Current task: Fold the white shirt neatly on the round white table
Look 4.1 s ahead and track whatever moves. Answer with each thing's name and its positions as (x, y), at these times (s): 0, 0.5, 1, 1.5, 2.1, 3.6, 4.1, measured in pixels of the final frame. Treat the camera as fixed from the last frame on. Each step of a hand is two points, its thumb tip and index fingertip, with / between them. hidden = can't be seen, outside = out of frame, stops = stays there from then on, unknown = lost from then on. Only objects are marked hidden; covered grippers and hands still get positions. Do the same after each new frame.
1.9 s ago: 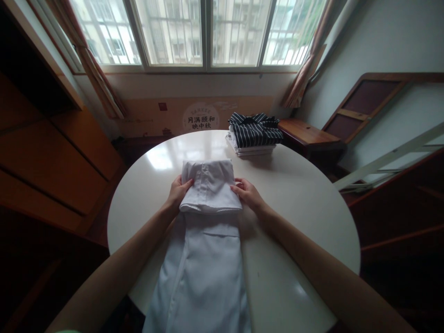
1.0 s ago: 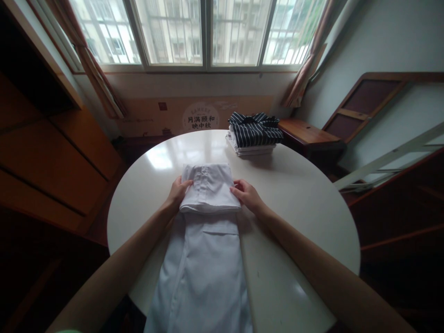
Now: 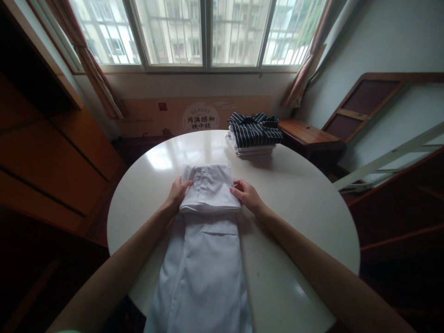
white collared shirt: (206, 236) (207, 236) (208, 239) (240, 235) (264, 222) (244, 237) (239, 239)
left hand: (194, 182)/(192, 179) (193, 181)/(192, 179) (195, 183)/(191, 179) (177, 223)/(179, 219) (175, 226)/(179, 217) (186, 225)/(183, 217) (183, 226)/(184, 212)
right hand: (230, 189)/(230, 187) (229, 193)/(230, 186) (228, 194)/(231, 185) (219, 188)/(207, 185) (199, 207)/(197, 194) (227, 200)/(225, 189) (225, 202)/(224, 192)

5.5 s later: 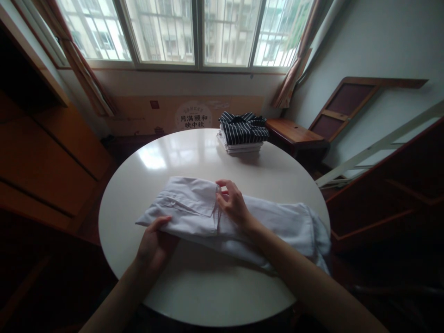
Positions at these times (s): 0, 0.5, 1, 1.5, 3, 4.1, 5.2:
white collared shirt: (228, 229) (229, 229) (229, 228) (229, 229) (228, 229) (225, 233) (232, 216)
left hand: (173, 218)/(174, 206) (173, 219)/(172, 211) (173, 220)/(172, 210) (173, 219)/(172, 209) (174, 219)/(175, 205) (172, 220)/(173, 213) (216, 204)/(216, 178)
right hand: (219, 194)/(216, 186) (221, 192)/(220, 185) (220, 189)/(221, 185) (216, 193)/(214, 181) (222, 192)/(219, 185) (210, 202)/(212, 188) (191, 210)/(183, 202)

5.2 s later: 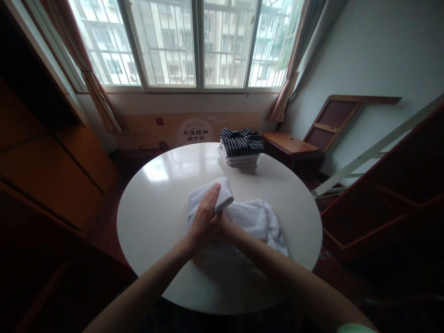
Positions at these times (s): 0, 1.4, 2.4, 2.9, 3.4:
white collared shirt: (234, 220) (226, 224) (228, 227) (218, 217) (218, 211)
left hand: (220, 208)/(219, 186) (198, 200)/(205, 202) (205, 206)/(204, 203) (201, 204)/(190, 189) (197, 229)/(192, 203)
right hand: (197, 216)/(189, 209) (246, 216)/(239, 209) (243, 218)/(246, 225) (230, 199)/(229, 206) (223, 191)/(224, 198)

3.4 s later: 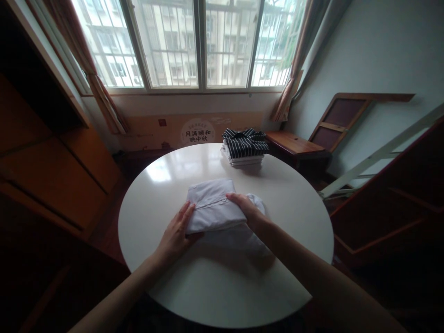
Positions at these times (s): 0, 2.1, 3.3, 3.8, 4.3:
white collared shirt: (222, 215) (227, 226) (225, 228) (209, 207) hidden
left hand: (200, 232)/(195, 206) (191, 231)/(198, 208) (207, 246)/(225, 225) (190, 199)/(190, 200) unknown

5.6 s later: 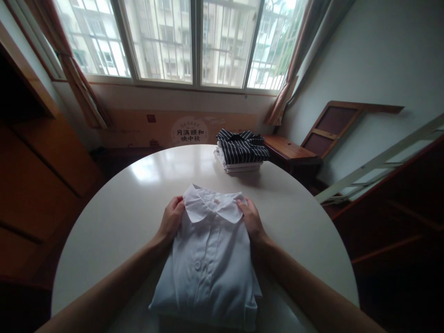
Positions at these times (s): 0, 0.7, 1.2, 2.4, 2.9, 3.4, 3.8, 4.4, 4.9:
white collared shirt: (208, 252) (227, 227) (208, 210) (200, 200) stops
left hand: (186, 201)/(189, 200) (202, 212)/(199, 196) (184, 203)/(182, 195) unknown
right hand: (237, 200)/(236, 199) (259, 195)/(262, 194) (229, 202)/(226, 200) (216, 217)/(221, 197) (218, 213)/(223, 196) stops

